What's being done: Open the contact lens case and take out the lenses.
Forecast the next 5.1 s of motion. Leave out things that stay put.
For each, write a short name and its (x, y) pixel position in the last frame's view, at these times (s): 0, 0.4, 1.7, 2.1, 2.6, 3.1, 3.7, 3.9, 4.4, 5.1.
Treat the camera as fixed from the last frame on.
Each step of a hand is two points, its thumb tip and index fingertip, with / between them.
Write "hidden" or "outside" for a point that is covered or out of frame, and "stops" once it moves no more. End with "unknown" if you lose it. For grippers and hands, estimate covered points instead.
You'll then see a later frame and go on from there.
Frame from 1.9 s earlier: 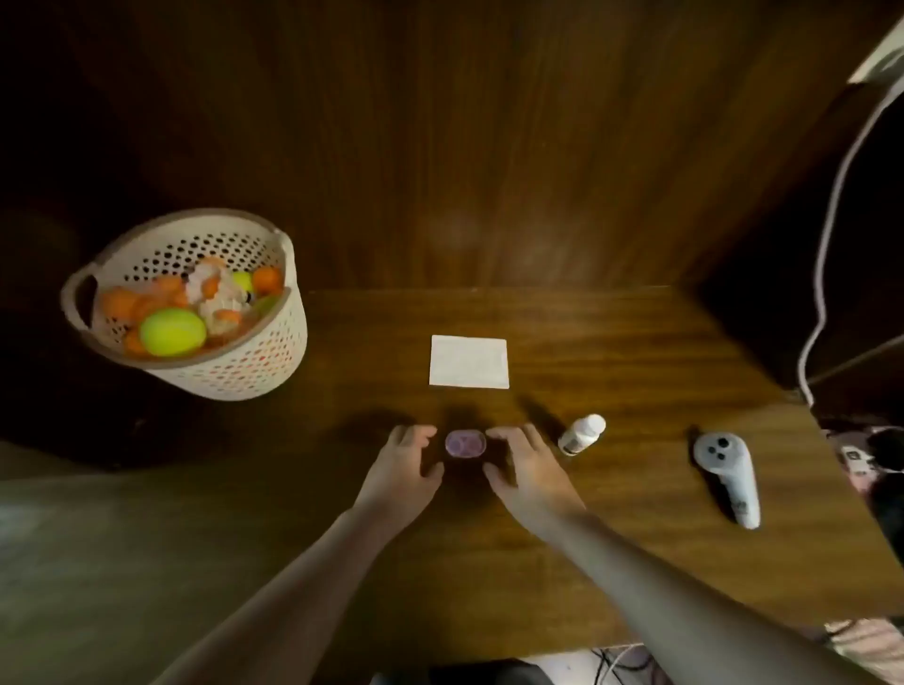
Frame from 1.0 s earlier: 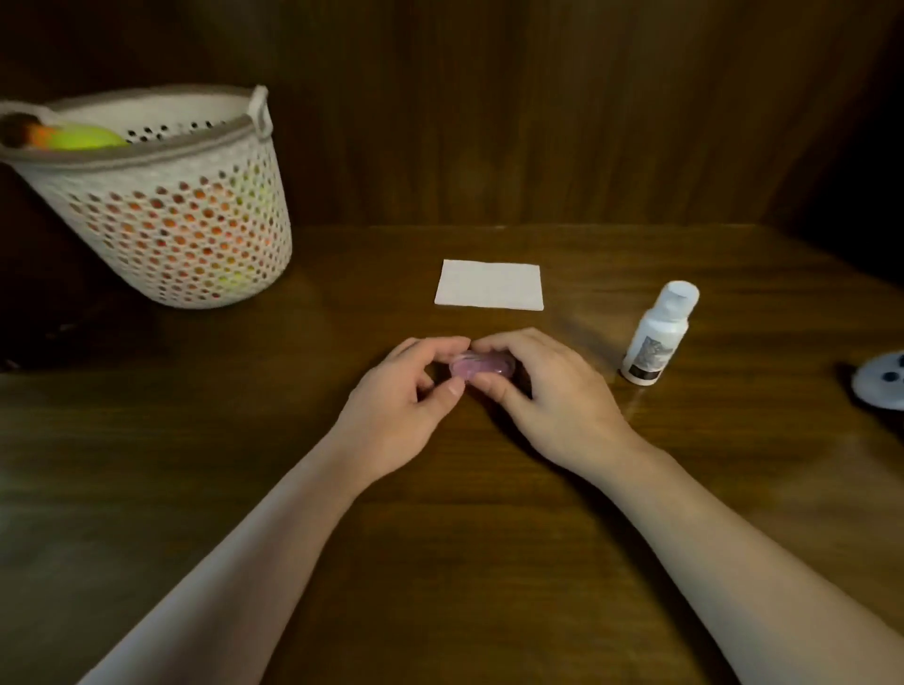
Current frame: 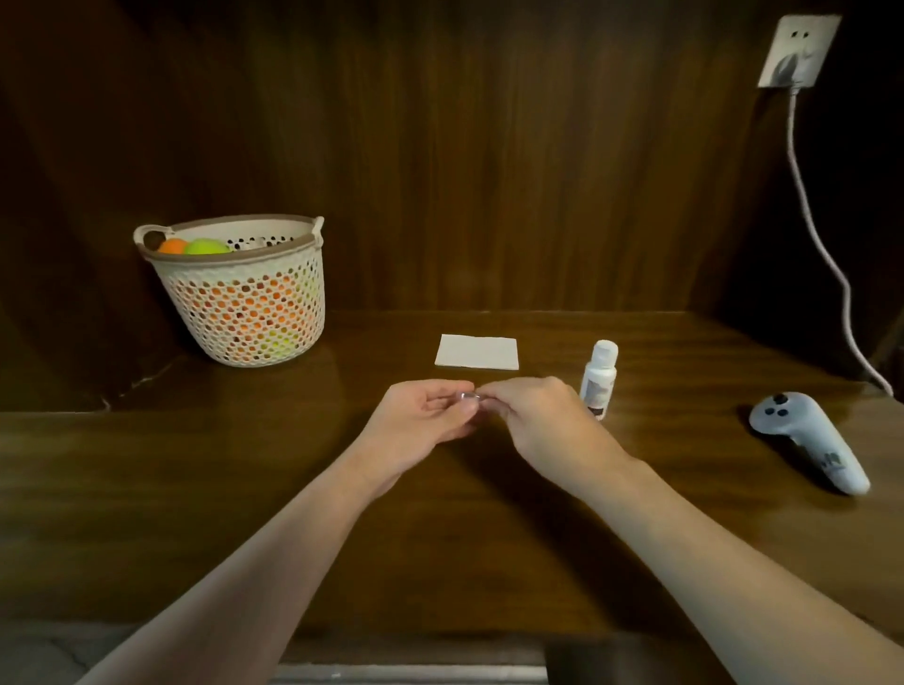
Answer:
clear hinged outer case: (470, 400) (446, 375) (474, 394) (473, 392) (460, 381) (459, 382) (450, 376) (453, 376) stops
translucent twin-well lens case: hidden hidden (477, 400) (476, 401) (462, 390) (462, 390) (503, 387) (502, 404) (492, 400) (492, 400)
pink lens case cap: hidden hidden (488, 399) (484, 399) (471, 384) (469, 386) (508, 385) (510, 399) (500, 398) (500, 398)
pink lens case cap: hidden hidden (466, 395) (465, 397) (452, 386) (451, 387) (493, 384) (492, 404) (482, 397) (482, 397)
left hand: (474, 405)/(473, 384) (447, 385)/(457, 369) (466, 410)/(460, 359) (463, 408)/(454, 356) (454, 400)/(438, 346) (453, 402)/(439, 347) (448, 393)/(428, 340) (450, 393)/(430, 338) (450, 390)/(450, 358) (456, 386)/(452, 368)
right hand: (484, 403)/(467, 399) (457, 372)/(445, 375) (484, 359)/(480, 354) (486, 357)/(483, 344) (460, 381)/(473, 383) (464, 391)/(475, 389) (503, 374)/(503, 380) (509, 378)/(505, 384) (456, 396)/(458, 354) (458, 385)/(456, 368)

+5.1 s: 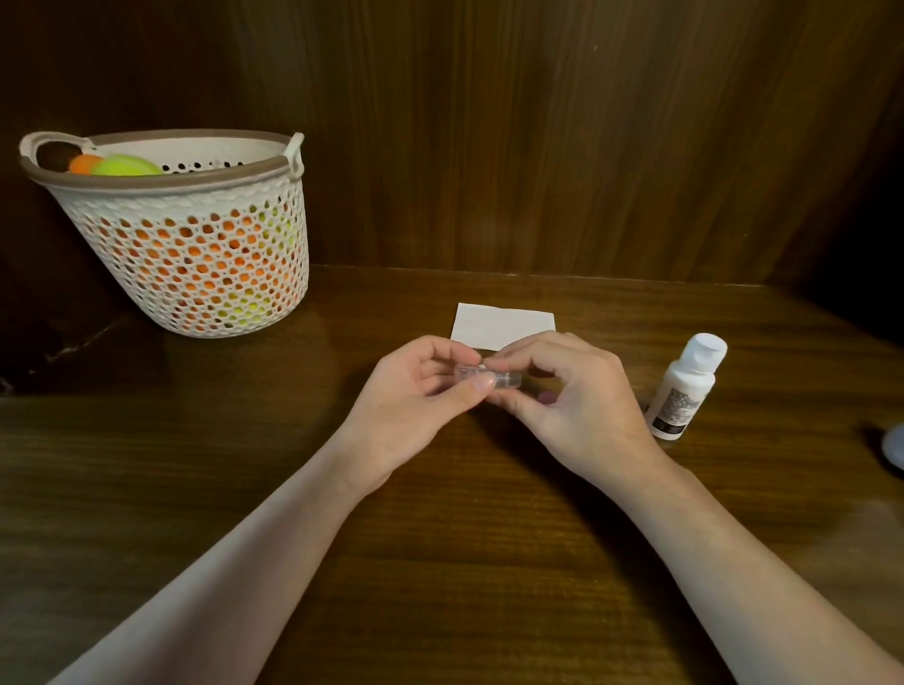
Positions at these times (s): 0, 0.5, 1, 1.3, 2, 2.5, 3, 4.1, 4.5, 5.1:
clear hinged outer case: (489, 377) (428, 367) (415, 368) stops
translucent twin-well lens case: (532, 407) (532, 407) (480, 420) stops
pink lens case cap: (545, 406) (545, 406) (493, 417) stops
pink lens case cap: (518, 404) (518, 404) (466, 419) stops
left hand: (484, 388)/(478, 360) (429, 373)/(424, 341) (424, 376)/(423, 342) (484, 426)/(481, 400) (474, 425)/(488, 400) (471, 424)/(494, 405) (470, 421)/(486, 398) stops
right hand: (488, 388)/(485, 361) (502, 414)/(499, 360) (480, 427)/(470, 374) (483, 427)/(489, 408) (480, 430)/(492, 417) (482, 429)/(488, 418) (479, 438)/(485, 388) (481, 430)/(487, 393) (482, 431)/(485, 388) (480, 437)/(485, 372)

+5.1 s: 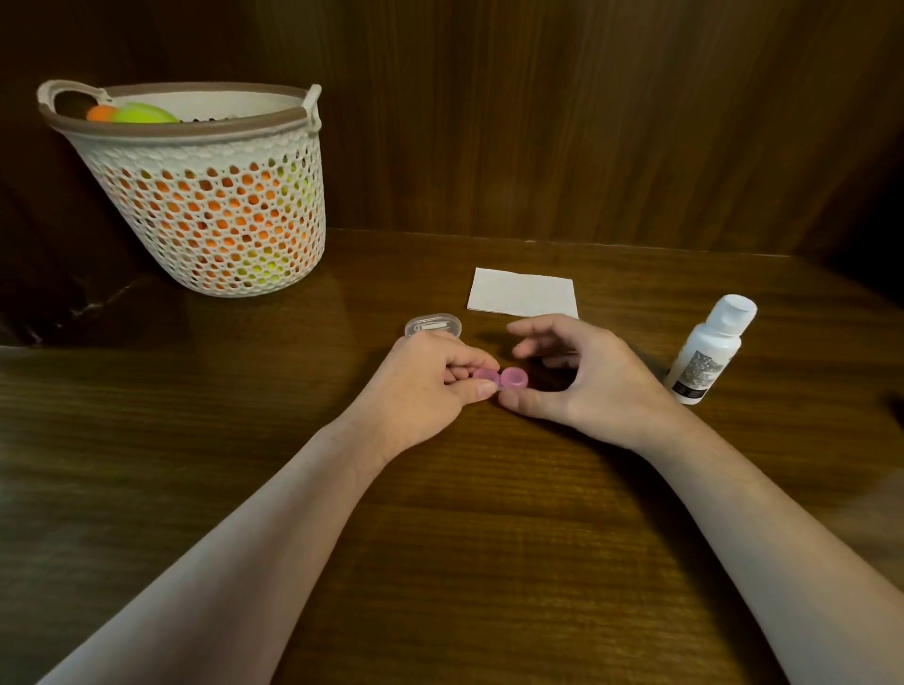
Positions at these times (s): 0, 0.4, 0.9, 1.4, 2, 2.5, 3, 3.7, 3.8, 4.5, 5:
pink lens case cap: (514, 377) (513, 378) (513, 376) (534, 370) (557, 364) hidden hidden hidden hidden hidden hidden
left hand: (490, 381)/(505, 359) (492, 380)/(508, 359) (490, 381)/(508, 361) (488, 381)/(505, 358) (487, 382)/(503, 360) (491, 383)/(506, 358) (490, 383)/(503, 362) (495, 383)/(497, 346) (490, 380)/(498, 325) (497, 380)/(504, 339) (485, 382)/(503, 362)
right hand: (499, 396)/(505, 332) (504, 396)/(505, 331) (506, 389)/(505, 334) (543, 337)/(532, 322) (541, 331)/(539, 329) (507, 384)/(507, 370) stops

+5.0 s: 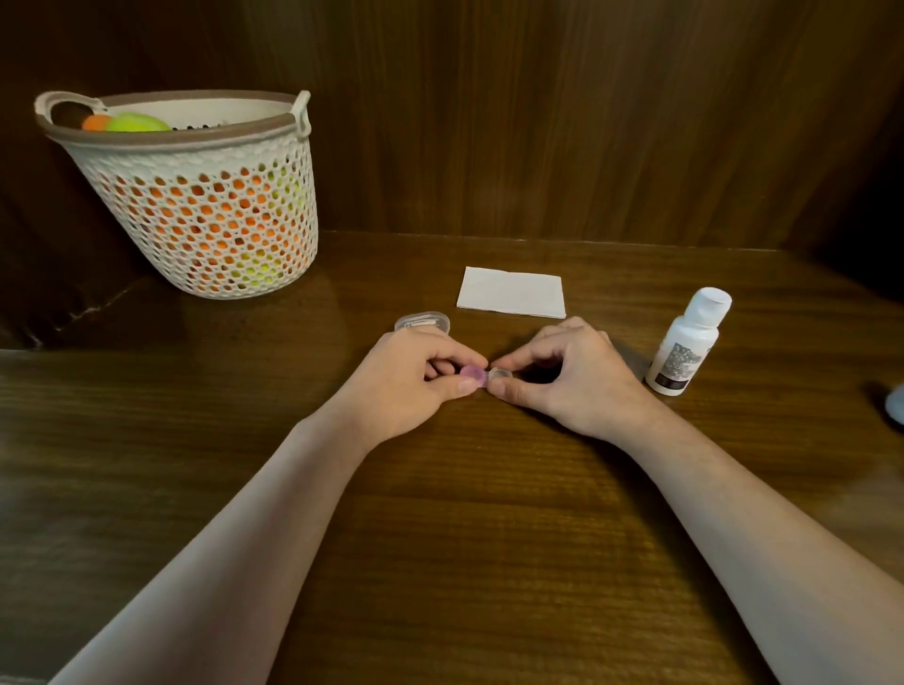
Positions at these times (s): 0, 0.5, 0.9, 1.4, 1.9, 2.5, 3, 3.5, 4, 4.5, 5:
pink lens case cap: (473, 374) (472, 372) (474, 375) (474, 374) (473, 374) (473, 374) (472, 373) (473, 372) (471, 369) (437, 342) (439, 360)
left hand: (472, 377)/(490, 358) (491, 381)/(473, 370) (474, 373)/(480, 327) (474, 375)/(483, 344) (482, 376)/(493, 354) (470, 383)/(484, 320) (477, 381)/(477, 319) (480, 376)/(475, 314) (479, 375)/(493, 323) (444, 349)/(455, 318) (440, 364)/(455, 320)

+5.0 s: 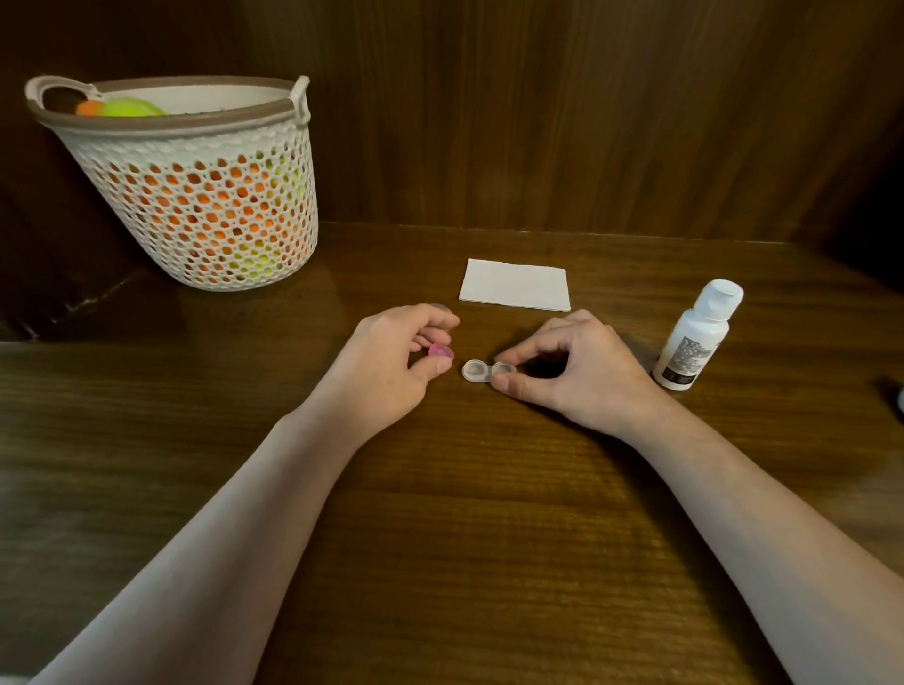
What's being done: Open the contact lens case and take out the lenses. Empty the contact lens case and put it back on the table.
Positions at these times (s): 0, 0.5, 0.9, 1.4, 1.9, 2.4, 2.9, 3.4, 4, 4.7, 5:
translucent twin-well lens case: (489, 371) (491, 368) (469, 371) (172, 604) outside outside outside hidden hidden hidden outside
left hand: (442, 357)/(458, 312) (443, 350)/(460, 316) (427, 395)/(424, 331) (148, 644)/(148, 545) outside outside outside outside outside outside outside
right hand: (492, 374)/(494, 363) (496, 370)/(495, 359) (475, 375)/(476, 355) (160, 638)/(187, 580) unknown

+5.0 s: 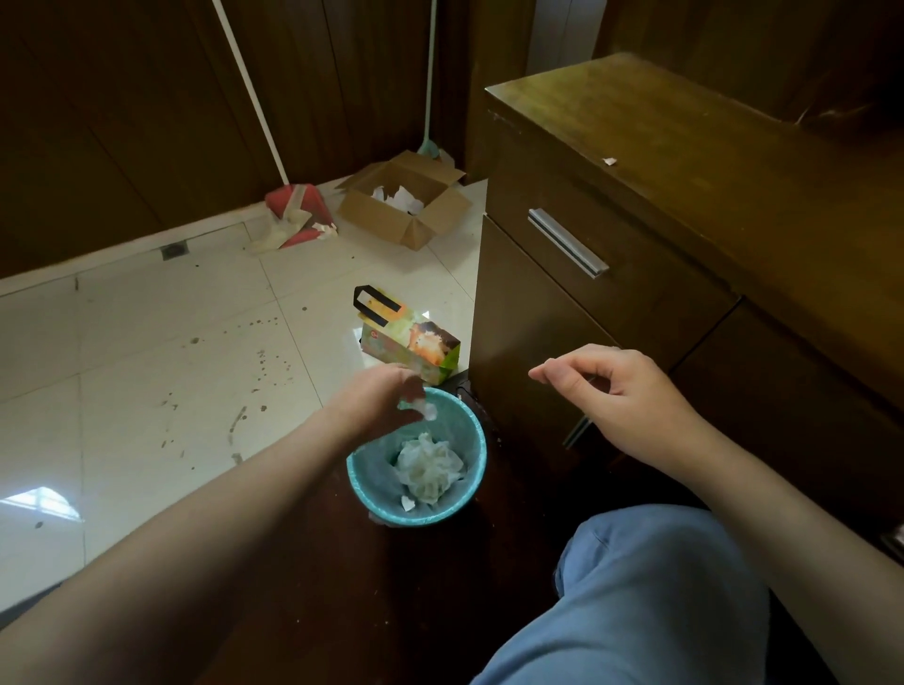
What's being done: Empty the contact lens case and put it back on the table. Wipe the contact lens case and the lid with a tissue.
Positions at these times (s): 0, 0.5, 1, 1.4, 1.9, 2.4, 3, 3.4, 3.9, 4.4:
translucent twin-well lens case: (418, 408) (570, 320) outside outside outside stops
left hand: (423, 408)/(421, 396) (560, 327)/(564, 308) outside outside outside outside outside outside outside outside
right hand: (554, 363)/(534, 368) (605, 362)/(620, 268) outside outside outside unknown

